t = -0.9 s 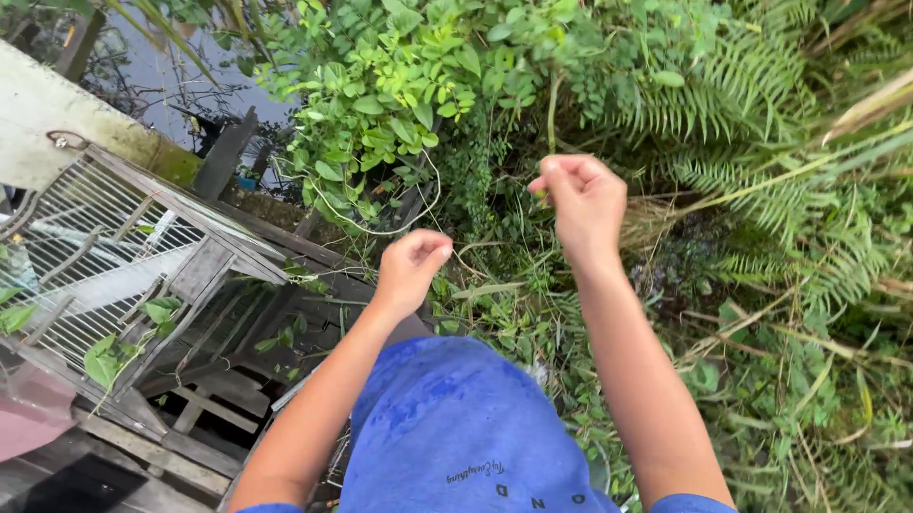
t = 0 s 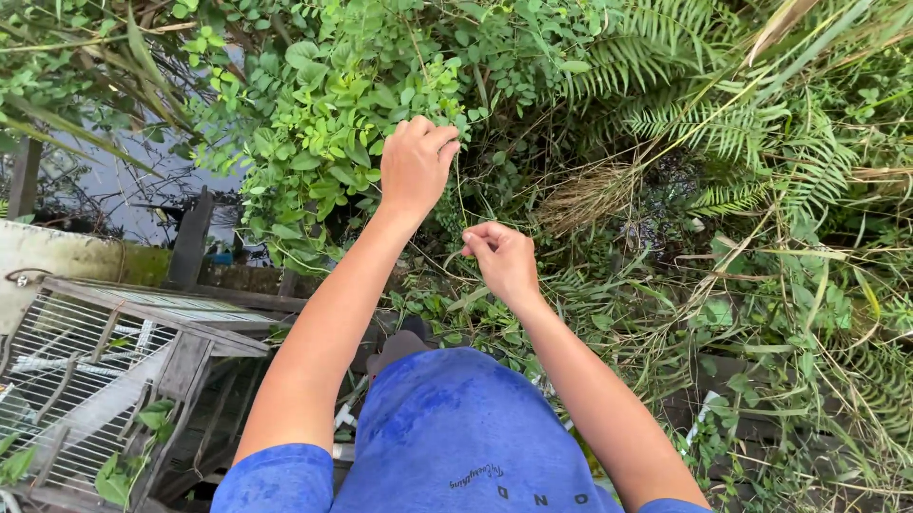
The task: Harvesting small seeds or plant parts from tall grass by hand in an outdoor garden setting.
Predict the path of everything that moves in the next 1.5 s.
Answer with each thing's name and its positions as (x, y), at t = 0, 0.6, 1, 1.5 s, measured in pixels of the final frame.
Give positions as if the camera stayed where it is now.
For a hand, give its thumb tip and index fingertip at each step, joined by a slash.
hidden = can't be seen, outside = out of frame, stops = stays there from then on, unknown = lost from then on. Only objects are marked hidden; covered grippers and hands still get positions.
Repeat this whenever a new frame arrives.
left hand: (454, 144)/(454, 136) (416, 137)/(419, 142) (397, 140)/(403, 129) (413, 127)/(402, 111)

